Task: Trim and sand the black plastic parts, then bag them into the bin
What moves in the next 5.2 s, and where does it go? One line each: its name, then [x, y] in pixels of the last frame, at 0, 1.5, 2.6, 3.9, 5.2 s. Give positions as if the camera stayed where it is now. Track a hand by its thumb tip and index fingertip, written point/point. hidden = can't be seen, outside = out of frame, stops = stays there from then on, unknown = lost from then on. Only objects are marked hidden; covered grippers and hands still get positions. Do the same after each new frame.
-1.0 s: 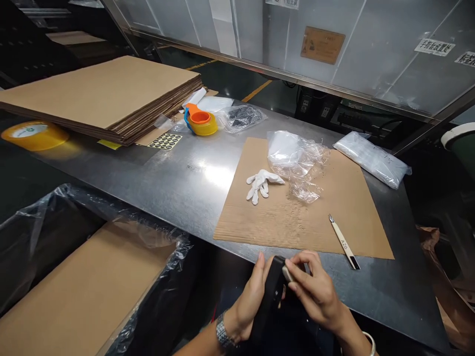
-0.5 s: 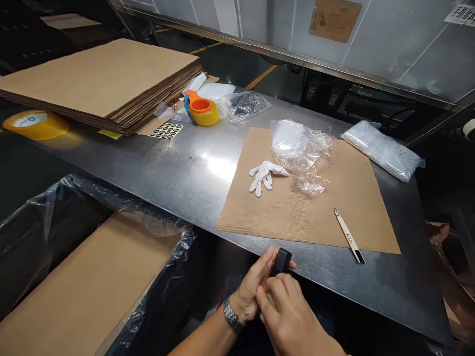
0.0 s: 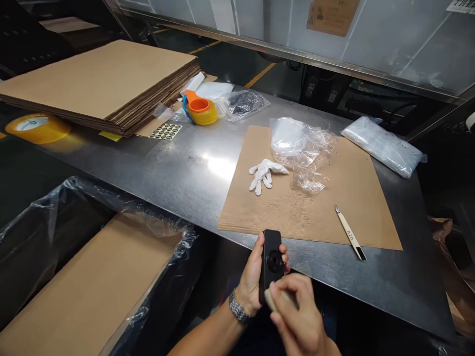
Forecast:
black plastic housing: [271, 265] [272, 288] [273, 289] [243, 247] [242, 251]
beige wedge-shaped sanding pad: [271, 299] [321, 222] stops
cream utility knife: [350, 233] [350, 233] [350, 233] [285, 288] [283, 289]
left hand: [264, 234]/[281, 250] [270, 260]/[292, 276] [272, 258]/[292, 310] [227, 227]/[252, 230] [225, 233]/[253, 234]
right hand: [283, 311]/[271, 287] [289, 263]/[293, 263] [301, 262]/[303, 269] [287, 292]/[282, 270] [286, 295]/[282, 276]

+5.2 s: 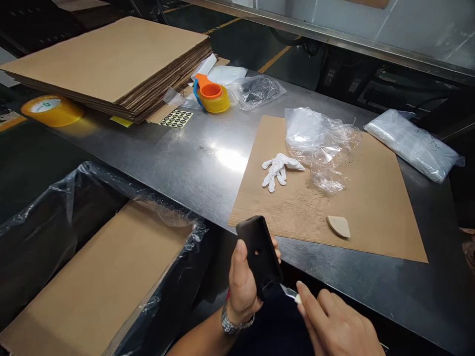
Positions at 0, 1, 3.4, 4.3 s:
black plastic housing: [260, 257] [266, 257] [260, 251] [248, 255]
cream utility knife: [303, 302] [305, 299] [288, 314] [287, 312]
left hand: [242, 236]/[271, 238] [256, 231]/[281, 244] [240, 237]/[270, 236] [226, 249]/[254, 235]
right hand: [307, 309]/[300, 284] [313, 301]/[317, 321] [286, 312]/[285, 342] [297, 314]/[287, 301]

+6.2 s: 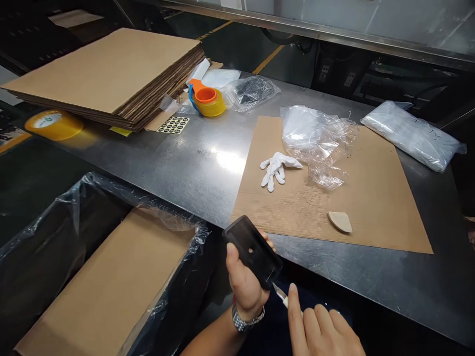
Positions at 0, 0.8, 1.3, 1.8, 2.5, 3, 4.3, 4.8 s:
black plastic housing: [252, 252] [287, 269] [290, 283] [295, 299] [293, 300] [289, 295] [284, 271] [284, 257]
left hand: [229, 243]/[257, 233] [283, 240]/[305, 255] [289, 251]/[303, 265] [293, 259]/[319, 299] [292, 260]/[317, 303] [289, 259]/[308, 274] [274, 236]/[305, 262] [274, 226]/[303, 242]

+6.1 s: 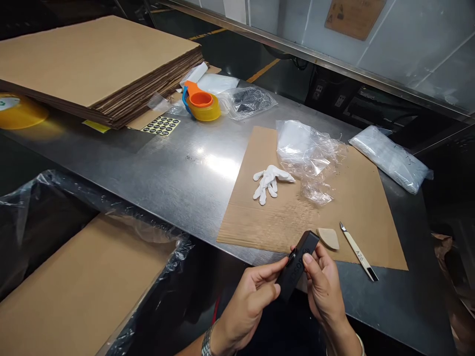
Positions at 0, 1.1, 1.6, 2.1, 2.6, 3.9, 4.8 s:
black plastic housing: [297, 266] [297, 240] [294, 233] [294, 233] [294, 233] [294, 236] [282, 258]
small clear plastic bag: hidden hidden [322, 155] [323, 164] [321, 206] [267, 221] [266, 221]
left hand: [286, 286]/[292, 258] [275, 249]/[279, 248] unknown
right hand: [304, 253]/[302, 242] [293, 229]/[298, 223] [323, 157]/[326, 157] [325, 155]/[323, 162] [328, 196]/[324, 207] [309, 243]/[309, 248] [296, 269]/[293, 273]

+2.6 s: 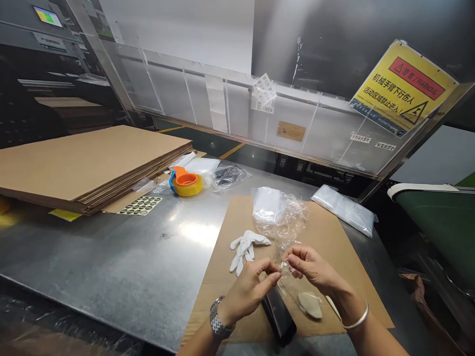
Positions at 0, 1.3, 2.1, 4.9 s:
black plastic housing: [278, 312] [275, 310] [265, 349] hidden
small clear plastic bag: [285, 269] [243, 297] [243, 298] hidden
left hand: [280, 272]/[280, 279] [230, 303]/[237, 297] [238, 332]/[246, 328] unknown
right hand: [286, 259]/[289, 269] [290, 315]/[291, 323] outside [426, 305]/[404, 294]

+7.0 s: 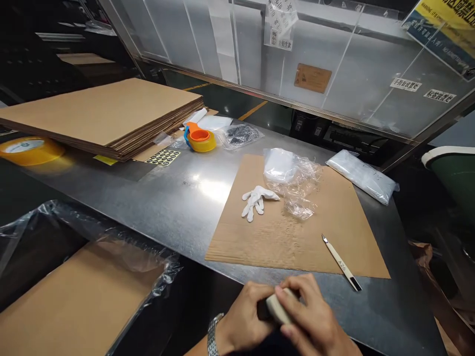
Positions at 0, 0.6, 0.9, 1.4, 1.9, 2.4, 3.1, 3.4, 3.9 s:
black plastic housing: [266, 310] [258, 309] [269, 318] [260, 311] [248, 308] [257, 319] [254, 302] [253, 302] [257, 312]
beige wedge-shaped sanding pad: [279, 308] [271, 338] [283, 289] [266, 311] [260, 347] [263, 295] [300, 258] [303, 252] [303, 252]
left hand: [281, 318]/[277, 325] [262, 262]/[280, 281] [268, 273]/[283, 274] [262, 270]/[276, 264] [254, 264]/[264, 265] [252, 270]/[265, 275] [262, 272]/[257, 252] [261, 280]/[252, 249] [267, 298]/[267, 275]
right hand: [286, 327]/[273, 289] [274, 349]/[273, 315] [288, 310]/[283, 283] [275, 325]/[261, 297] outside/[255, 334] [270, 312]/[258, 287] [300, 264]/[301, 247] [287, 271]/[286, 250] [277, 293]/[272, 272]

